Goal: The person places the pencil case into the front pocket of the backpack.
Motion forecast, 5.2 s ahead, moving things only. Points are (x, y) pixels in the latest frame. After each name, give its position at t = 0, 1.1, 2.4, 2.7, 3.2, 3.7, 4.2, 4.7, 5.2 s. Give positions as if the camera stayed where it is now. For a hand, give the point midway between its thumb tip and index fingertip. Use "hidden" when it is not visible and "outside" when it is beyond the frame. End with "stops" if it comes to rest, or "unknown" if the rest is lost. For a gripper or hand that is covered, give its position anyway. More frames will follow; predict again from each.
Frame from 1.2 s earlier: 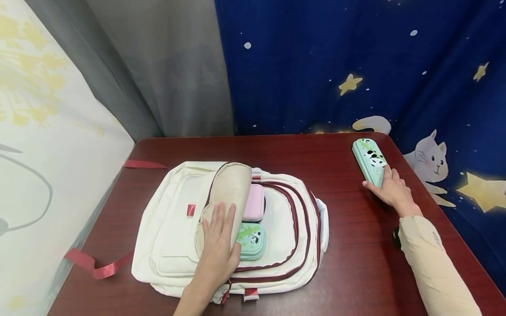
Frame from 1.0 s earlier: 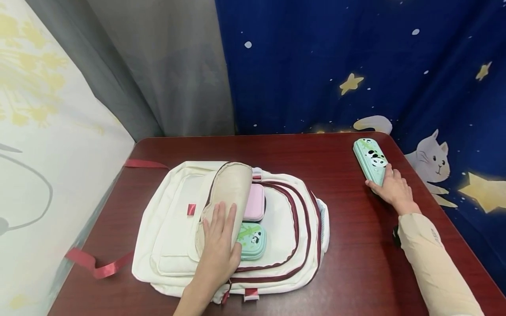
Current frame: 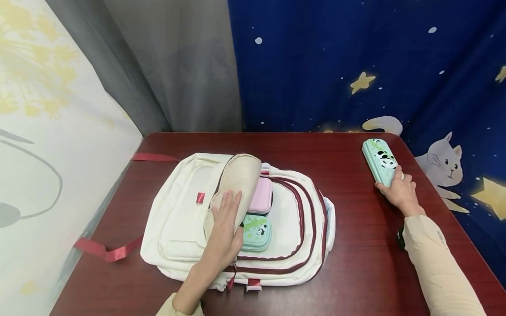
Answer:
mint green panda pencil case: (381, 162) (371, 152) (303, 228) (289, 224) (275, 222) (272, 221) (276, 220) (272, 220) (265, 218)
left hand: (235, 211) (238, 208) (237, 201) (238, 200) (247, 200) stops
right hand: (386, 175) (379, 167) (323, 238) (307, 232) (286, 228) (271, 225) (297, 221) (290, 222) (270, 219)

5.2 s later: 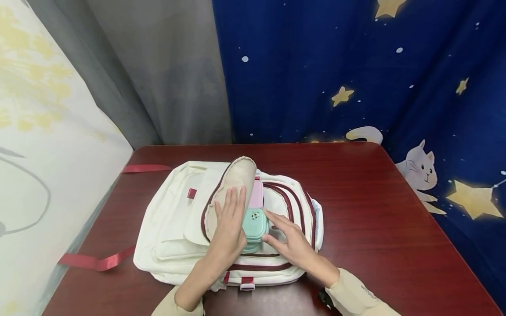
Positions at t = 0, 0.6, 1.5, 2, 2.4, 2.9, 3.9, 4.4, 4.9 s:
white backpack's front pocket flap: (232, 196) (233, 198) (232, 197) (238, 197) (237, 207) (237, 207) (245, 207) (249, 208) (256, 207)
left hand: (236, 209) (237, 210) (242, 213) (235, 212) (208, 201) (196, 182) (228, 199) (230, 204) (235, 206)
right hand: (260, 225) (254, 228) (254, 227) (257, 228) (265, 227) (303, 216) (333, 211) (331, 213) (326, 214)

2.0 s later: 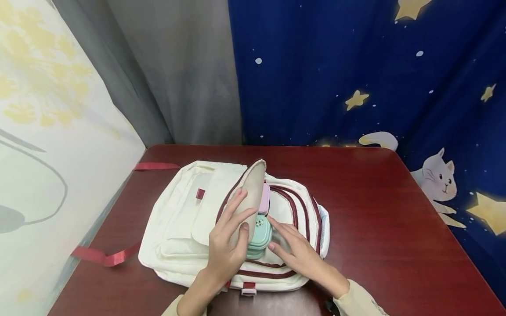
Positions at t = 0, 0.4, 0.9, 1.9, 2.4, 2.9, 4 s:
white backpack's front pocket flap: (247, 200) (246, 210) (246, 210) (254, 210) (258, 211) (265, 211) (273, 216)
left hand: (244, 216) (218, 203) (205, 183) (237, 201) (239, 206) (244, 208) (252, 212)
right hand: (265, 232) (273, 231) (312, 221) (344, 218) (342, 220) (336, 221) (332, 220)

